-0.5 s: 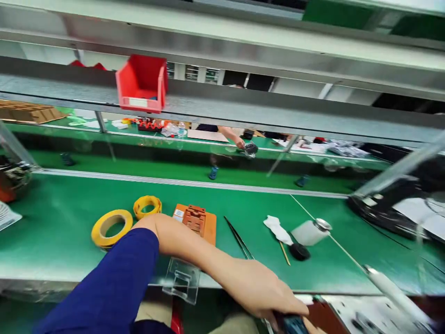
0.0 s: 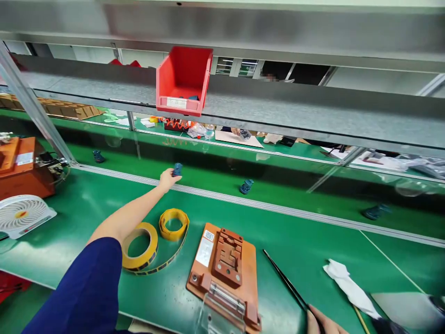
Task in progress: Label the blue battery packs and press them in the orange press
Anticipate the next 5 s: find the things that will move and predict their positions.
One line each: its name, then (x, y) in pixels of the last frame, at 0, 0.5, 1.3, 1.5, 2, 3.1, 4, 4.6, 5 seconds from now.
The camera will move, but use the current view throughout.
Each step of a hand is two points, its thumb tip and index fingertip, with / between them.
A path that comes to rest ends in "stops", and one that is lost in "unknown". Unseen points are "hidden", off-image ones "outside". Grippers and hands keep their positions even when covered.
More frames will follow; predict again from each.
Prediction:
blue battery pack: (177, 170) (172, 169) (164, 169) stops
blue battery pack: (246, 186) (246, 186) (247, 186) (240, 204) (228, 245) (230, 249) stops
black tweezers: (296, 288) (298, 288) (307, 290) (313, 290) (311, 294) (299, 283) (299, 283) (332, 286) (280, 248)
clear hinged jig lid: (221, 318) (221, 318) (221, 318) (221, 318) (221, 318) (223, 271) (227, 274) stops
coiled yellow label strip: (174, 224) (174, 224) (174, 224) (174, 224) (174, 224) (174, 224) (178, 215) (182, 213) (185, 232)
left hand: (186, 174)/(183, 171) (181, 167)/(178, 162) (258, 178)/(260, 184) (251, 191)/(262, 203) (216, 222)/(217, 225) (229, 257)/(229, 257) (177, 221)/(183, 214) (194, 210)/(192, 204) (193, 217)/(188, 216)

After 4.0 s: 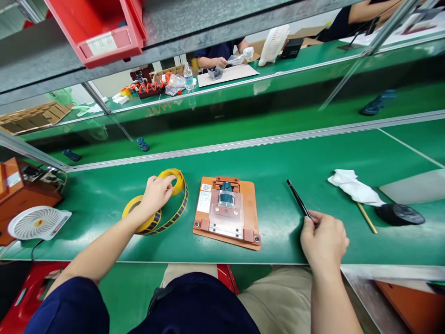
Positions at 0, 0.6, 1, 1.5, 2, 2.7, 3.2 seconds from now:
black tweezers: (300, 201) (330, 194) (260, 178) (202, 169) (247, 169) (259, 175) (260, 175)
coiled yellow label strip: (171, 182) (173, 179) (175, 194) (173, 200) (168, 185) stops
left hand: (171, 188)/(176, 180) (184, 172)/(181, 168) (178, 179)/(175, 180) (177, 185)/(175, 186) (189, 178)/(183, 176) (225, 241)/(230, 224) (227, 239)/(229, 217)
right hand: (306, 219)/(306, 215) (327, 214)/(332, 211) (247, 186)/(249, 182) (191, 174)/(201, 171) (226, 177)/(234, 176) (240, 184)/(245, 184) (239, 184)/(245, 184)

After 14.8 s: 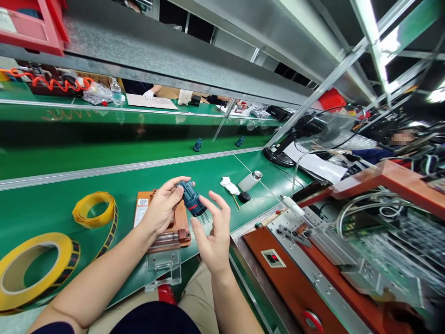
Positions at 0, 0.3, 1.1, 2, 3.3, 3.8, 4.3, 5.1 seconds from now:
blue battery pack: (193, 199) (189, 197) (180, 203) (197, 201) (195, 210) stops
left hand: (184, 185)/(189, 179) (184, 185)/(186, 178) (186, 185)/(182, 186) (201, 216)/(199, 188) (198, 226)/(201, 201) (197, 227)/(200, 202) (198, 228)/(201, 203) (201, 230)/(201, 203)
right hand: (196, 217)/(202, 197) (199, 216)/(197, 202) (191, 215)/(193, 200) (210, 219)/(210, 203) (208, 216)/(201, 218) (207, 218)/(200, 220) (208, 219)/(200, 220) (214, 219)/(206, 220)

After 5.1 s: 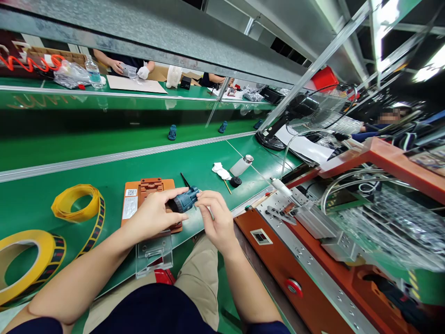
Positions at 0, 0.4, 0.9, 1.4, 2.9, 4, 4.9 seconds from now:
blue battery pack: (185, 199) (185, 182) (183, 182) (174, 182) (171, 183) (173, 202) (176, 201)
left hand: (189, 217)/(190, 190) (184, 190)/(186, 171) (181, 185)/(179, 164) (169, 179)/(167, 165) (173, 180)/(161, 167) (184, 185)/(189, 184) (186, 183)/(189, 186)
right hand: (202, 205)/(194, 206) (197, 200)/(208, 180) (179, 197)/(190, 174) (192, 201)/(188, 188) (174, 198)/(187, 183) (178, 212)/(175, 204) (179, 212)/(182, 205)

